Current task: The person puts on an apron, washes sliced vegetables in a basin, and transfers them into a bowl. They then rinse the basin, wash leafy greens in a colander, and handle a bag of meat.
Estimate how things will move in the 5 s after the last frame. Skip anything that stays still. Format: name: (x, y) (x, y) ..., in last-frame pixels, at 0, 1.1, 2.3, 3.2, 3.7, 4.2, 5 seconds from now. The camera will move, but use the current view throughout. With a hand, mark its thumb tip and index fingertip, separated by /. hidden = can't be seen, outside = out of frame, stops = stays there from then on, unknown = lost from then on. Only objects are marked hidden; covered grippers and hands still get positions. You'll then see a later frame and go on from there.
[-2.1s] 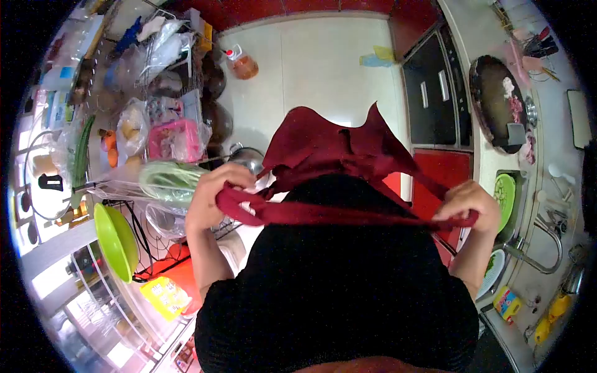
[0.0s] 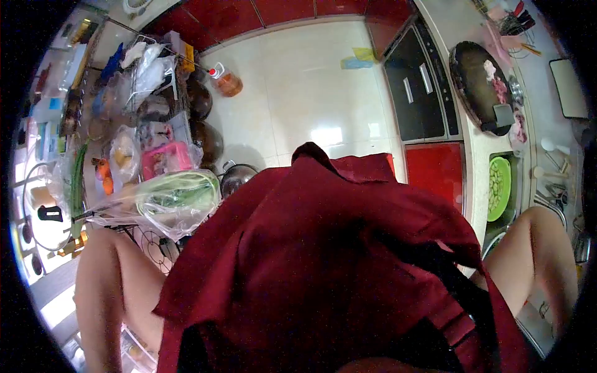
dark red apron: hidden (328, 171) (335, 184) (458, 221) stops

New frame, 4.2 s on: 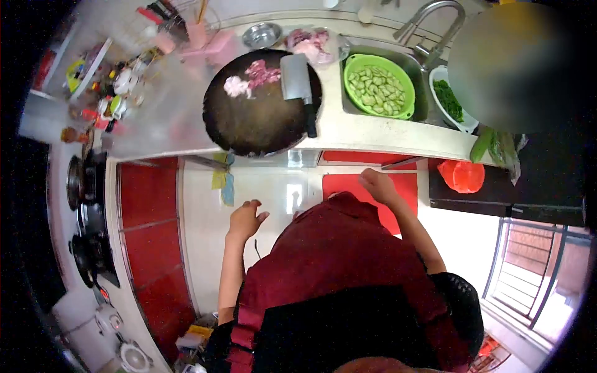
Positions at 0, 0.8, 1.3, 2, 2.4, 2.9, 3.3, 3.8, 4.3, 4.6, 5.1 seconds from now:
small steel bowl: (262, 35) (262, 35) (262, 35) (262, 35) (262, 35) (262, 35) (262, 35) (262, 35) (262, 35) (260, 40) (342, 45)
sliced green vegetables: (377, 90) (377, 90) (375, 85) (378, 85) (380, 95) (382, 108) (377, 94) (390, 79) (388, 77) (390, 80) (398, 83)
left hand: (268, 214)/(260, 206) (379, 97)/(369, 76) (369, 107)/(367, 95) (373, 85)/(365, 77) (376, 91)/(368, 84) (373, 91)/(371, 93) (383, 75)/(372, 74) (388, 51)/(380, 51) (257, 42)/(244, 45) (253, 48)/(246, 52) (329, 49)/(318, 35)
right hand: (362, 178)/(365, 177) (385, 97)/(393, 80) (382, 112)/(371, 100) (375, 76)/(367, 69) (377, 81)/(372, 75) (377, 95)/(379, 99) (385, 81)/(375, 88) (395, 74)/(383, 72) (400, 68)/(382, 64) (400, 70)/(384, 68) (406, 72)/(393, 70)

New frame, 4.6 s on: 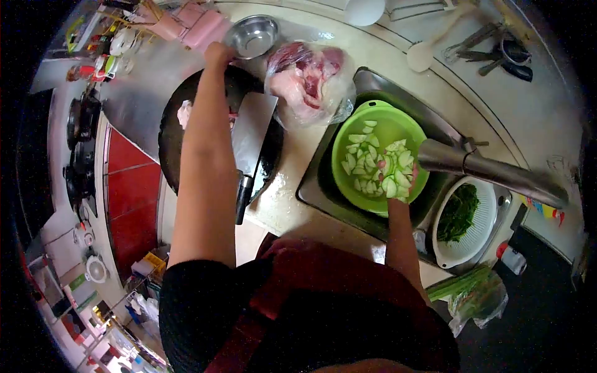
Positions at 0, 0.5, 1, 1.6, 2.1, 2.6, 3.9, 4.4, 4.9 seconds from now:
small steel bowl: (251, 37) (323, 125) (397, 191) (352, 182) (312, 186) (327, 186) (347, 177) (315, 183) (310, 177)
sliced green vegetables: (394, 170) (400, 181) (400, 189) (353, 182) (311, 186) (327, 186) (346, 177) (314, 184) (309, 179)
left hand: (235, 51)/(226, 54) (288, 131)/(280, 101) (375, 196)/(381, 162) (328, 194)/(327, 162) (287, 205)/(280, 175) (305, 205)/(296, 172) (331, 191)/(326, 159) (295, 203)/(286, 174) (291, 199)/(282, 170)
right hand: (416, 166)/(398, 149) (422, 174)/(407, 160) (407, 190)/(420, 176) (411, 187)/(414, 181) (388, 155)/(405, 139) (356, 183)/(363, 164) (375, 187)/(379, 168) (387, 146)/(401, 143) (349, 128)/(352, 127)

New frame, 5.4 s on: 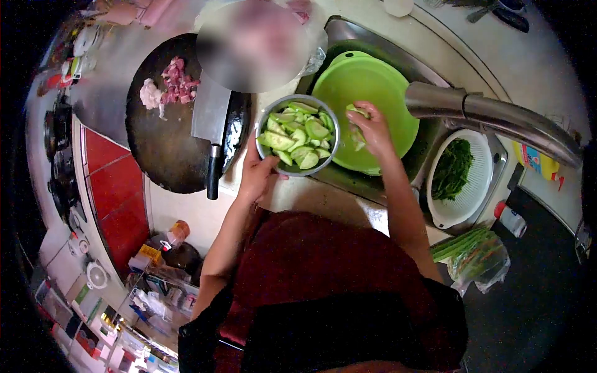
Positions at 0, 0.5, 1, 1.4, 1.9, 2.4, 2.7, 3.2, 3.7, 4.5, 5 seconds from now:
small steel bowl: (298, 135) (336, 137) (336, 135) (291, 151) (278, 166) (285, 151) (308, 144) (320, 148) (294, 151) (276, 160) (282, 154)
sliced green vegetables: (297, 136) (324, 130) (327, 132) (290, 151) (278, 166) (285, 151) (305, 144) (304, 152) (293, 153) (275, 160) (282, 154)
left hand: (277, 160)/(265, 126) (315, 155)/(304, 120) (313, 154)/(304, 118) (270, 168)/(256, 139) (260, 184)/(245, 156) (268, 174)/(254, 144) (290, 167)/(279, 132) (300, 165)/(289, 130) (271, 167)/(256, 140) (258, 178)/(244, 154) (263, 176)/(249, 149)
right hand: (348, 114)/(351, 105) (311, 147)/(316, 131) (328, 162)/(336, 145) (380, 100)/(387, 86) (344, 124)/(346, 121) (339, 142)/(345, 143) (327, 151)/(334, 148) (308, 159)/(308, 142) (370, 131)/(374, 123) (326, 122)/(327, 117) (386, 151)/(396, 139)

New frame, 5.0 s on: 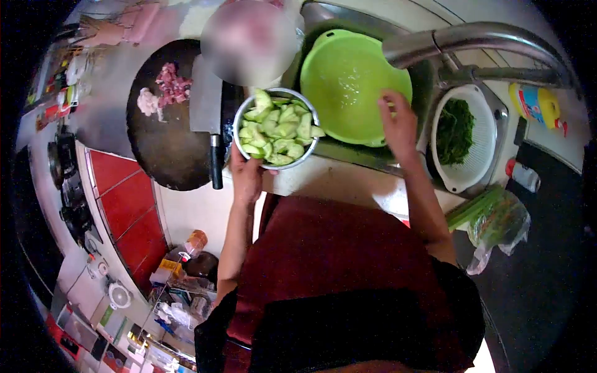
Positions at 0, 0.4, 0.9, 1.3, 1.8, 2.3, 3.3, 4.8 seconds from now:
green plastic basin: (355, 88) (357, 87) (363, 85) (375, 79) (360, 73) (420, 113) (357, 88) (357, 88)
small steel bowl: (275, 129) (258, 149) (258, 151) (262, 149) (262, 145) (263, 145) (264, 146) (351, 62)
sliced green vegetables: (275, 129) (258, 149) (259, 153) (262, 151) (264, 147) (265, 146) (265, 148) (356, 85)
left hand: (260, 152)/(243, 129) (247, 174)/(228, 150) (247, 176)/(230, 152) (248, 174)/(231, 148) (249, 173)/(228, 146) (248, 169)/(233, 145) (248, 170)/(230, 144) (337, 73)/(333, 47)
right hand: (377, 109)/(385, 97) (391, 118)/(395, 117) (391, 96)/(400, 95) (378, 92)/(392, 94) (341, 97)/(352, 100) (424, 150)/(432, 152) (428, 76)/(457, 73) (366, 65)/(362, 61)

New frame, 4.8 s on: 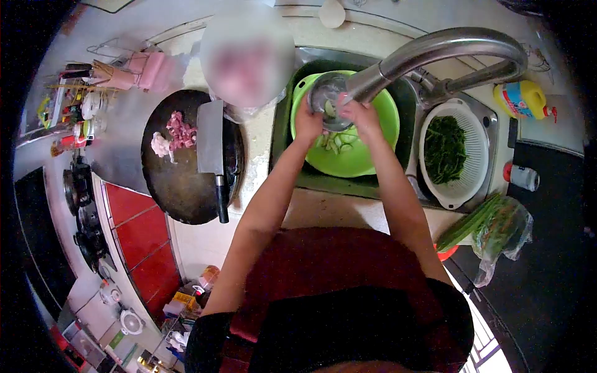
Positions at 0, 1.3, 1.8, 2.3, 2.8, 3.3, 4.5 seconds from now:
green plastic basin: (345, 124) (345, 124) (345, 124) (346, 123) (348, 121) (280, 114) (279, 119)
small steel bowl: (333, 101) (179, 69) (182, 64) stops
sliced green vegetables: (336, 138) (336, 138) (336, 138) (336, 138) (338, 121) (317, 116) (308, 120)
left hand: (321, 113)/(315, 89) (182, 90)/(178, 82) (180, 73)/(176, 66) (239, 110)/(230, 101) (313, 158)/(316, 156) (252, 167)/(256, 160) (245, 174)/(248, 165)
right hand: (347, 101)/(344, 97) (383, 81)/(391, 72) (405, 73)/(414, 64) (388, 124)/(396, 119) (403, 116)/(405, 119) (385, 139)/(385, 136) (353, 126)/(355, 131)

